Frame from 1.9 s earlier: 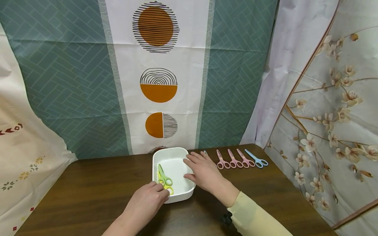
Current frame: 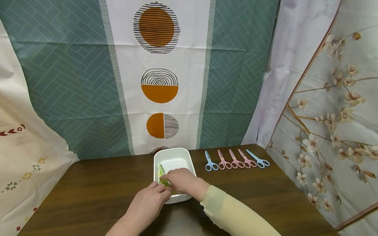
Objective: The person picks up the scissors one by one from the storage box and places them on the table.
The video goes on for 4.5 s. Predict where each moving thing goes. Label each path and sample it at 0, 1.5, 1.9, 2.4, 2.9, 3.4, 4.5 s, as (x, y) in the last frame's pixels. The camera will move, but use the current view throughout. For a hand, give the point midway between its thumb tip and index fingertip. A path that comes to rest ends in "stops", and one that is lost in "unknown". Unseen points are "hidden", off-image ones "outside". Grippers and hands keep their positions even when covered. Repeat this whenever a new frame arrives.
green scissors: (164, 174) (163, 172) (169, 169) (170, 167) (171, 165) (176, 161) (198, 162)
right hand: (161, 186) (160, 185) (166, 181) (168, 179) (168, 177) (172, 172) (194, 174)

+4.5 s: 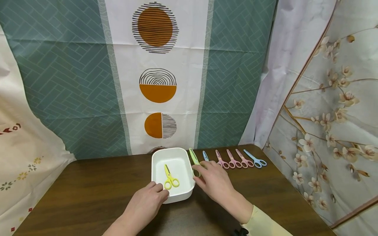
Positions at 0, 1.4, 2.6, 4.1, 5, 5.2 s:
green scissors: (196, 162) (215, 184) (217, 186) (242, 183) stops
right hand: (192, 174) (212, 195) (215, 209) (236, 201) stops

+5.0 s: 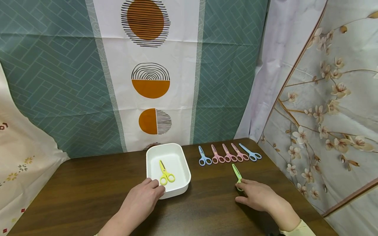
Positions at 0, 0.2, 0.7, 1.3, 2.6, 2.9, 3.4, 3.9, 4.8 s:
right hand: (234, 194) (234, 194) (233, 187) (223, 181) (194, 174) (185, 173) (174, 172) (169, 172) (160, 176)

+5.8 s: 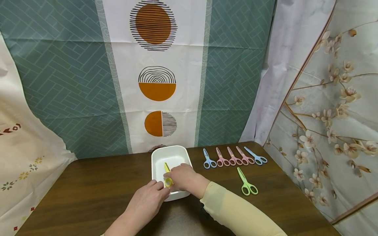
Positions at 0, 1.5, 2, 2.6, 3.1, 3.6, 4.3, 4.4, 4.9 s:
yellow scissors: (168, 175) (167, 175) (168, 174) (169, 174) (169, 172) (169, 169) (178, 164) (180, 163) (192, 164)
right hand: (164, 184) (167, 185) (167, 185) (167, 186) (167, 185) (168, 181) (176, 175) (178, 175) (189, 175)

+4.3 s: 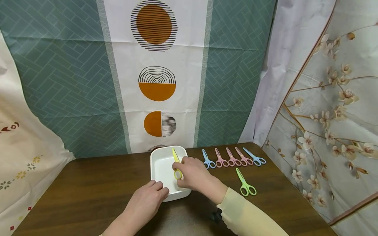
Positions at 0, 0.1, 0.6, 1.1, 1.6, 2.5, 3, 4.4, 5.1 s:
yellow scissors: (177, 165) (180, 164) (191, 164) (203, 168) (211, 175) (212, 186) (212, 186) (212, 188) (216, 187)
right hand: (175, 175) (177, 175) (188, 176) (201, 180) (210, 187) (210, 201) (211, 202) (210, 210) (212, 209)

